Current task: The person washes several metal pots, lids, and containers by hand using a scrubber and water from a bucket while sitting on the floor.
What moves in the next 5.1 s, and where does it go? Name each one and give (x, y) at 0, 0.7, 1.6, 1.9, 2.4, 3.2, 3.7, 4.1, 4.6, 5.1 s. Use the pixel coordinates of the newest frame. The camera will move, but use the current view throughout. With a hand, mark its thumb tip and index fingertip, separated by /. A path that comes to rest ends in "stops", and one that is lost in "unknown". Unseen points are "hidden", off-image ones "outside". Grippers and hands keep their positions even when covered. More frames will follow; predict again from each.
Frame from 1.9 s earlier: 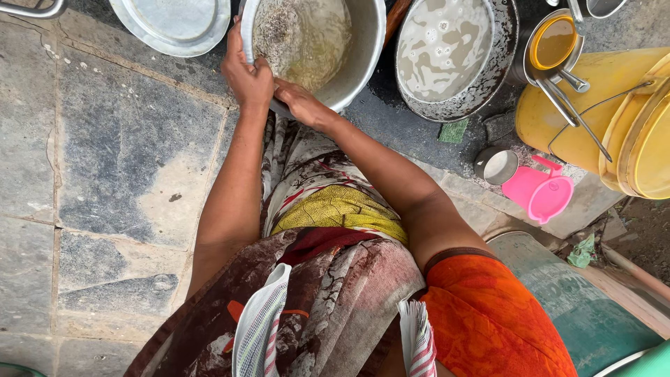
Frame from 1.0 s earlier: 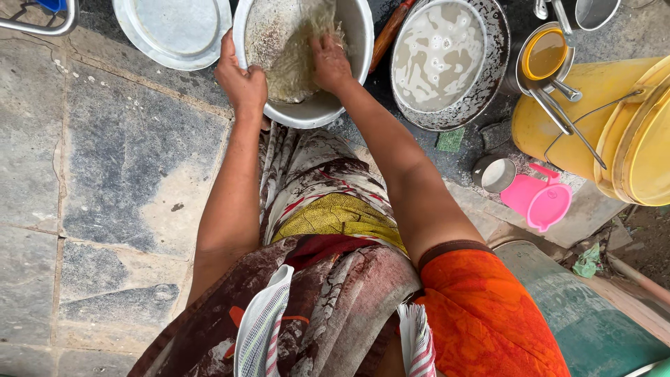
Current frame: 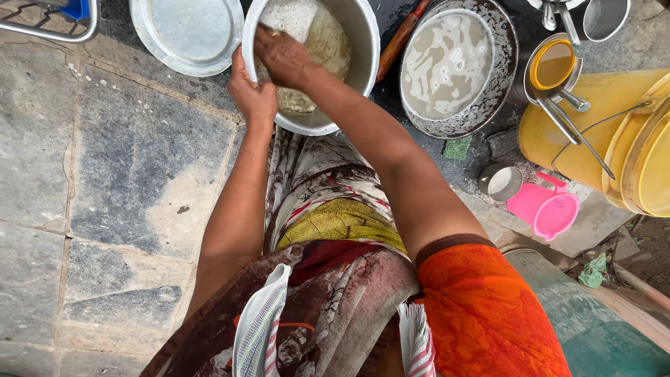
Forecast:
large aluminium pot: (311, 61) (291, 49) (318, 18) (285, 45) (242, 35) (288, 75) (283, 74) (270, 84) hidden hidden
green scrub pad: (456, 148) (456, 148) (456, 148) (456, 148) (424, 164) (460, 190) (456, 192) (454, 193) (471, 198) (284, 86)
left hand: (259, 82)/(242, 43) (253, 74)/(230, 33) (262, 111)/(226, 68) (275, 113)/(280, 101) (222, 68)/(214, 48) (250, 97)/(258, 87) (220, 72)/(252, 67) (203, 58)/(238, 59) unknown
right hand: (277, 65)/(254, 34) (314, 125)/(312, 115) (331, 72)/(338, 57) (315, 112)/(313, 100) (422, 163)/(435, 153) (456, 195)/(470, 189) (443, 192)/(447, 189) (450, 198)/(459, 193) (472, 205)/(477, 195) (296, 93)/(281, 80)

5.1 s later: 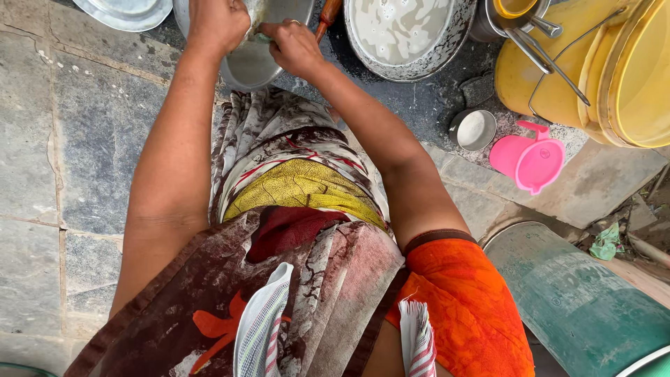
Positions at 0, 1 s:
right hand: (276, 45)/(259, 33) outside

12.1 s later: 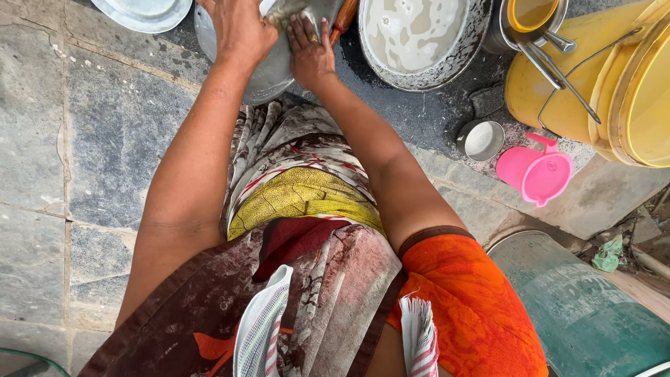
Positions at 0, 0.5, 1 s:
green scrub pad: (296, 21) (308, 28) (254, 82)
right hand: (288, 65)/(280, 34) (311, 67)/(290, 32) (263, 104)/(261, 74)

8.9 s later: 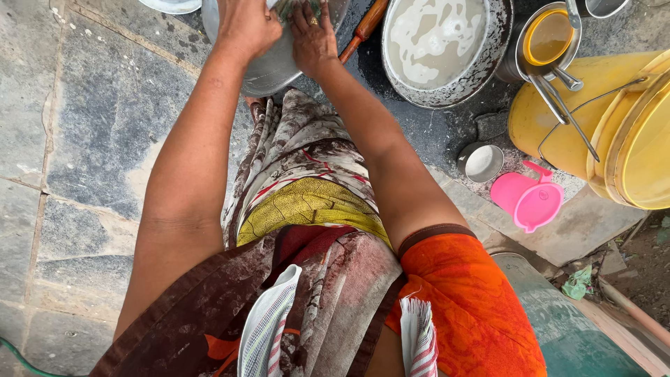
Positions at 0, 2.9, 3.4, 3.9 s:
green scrub pad: (296, 10) hidden (259, 97) hidden
right hand: (293, 44)/(284, 15) (263, 97)/(259, 76) (263, 110)/(258, 85) (259, 88)/(246, 77)

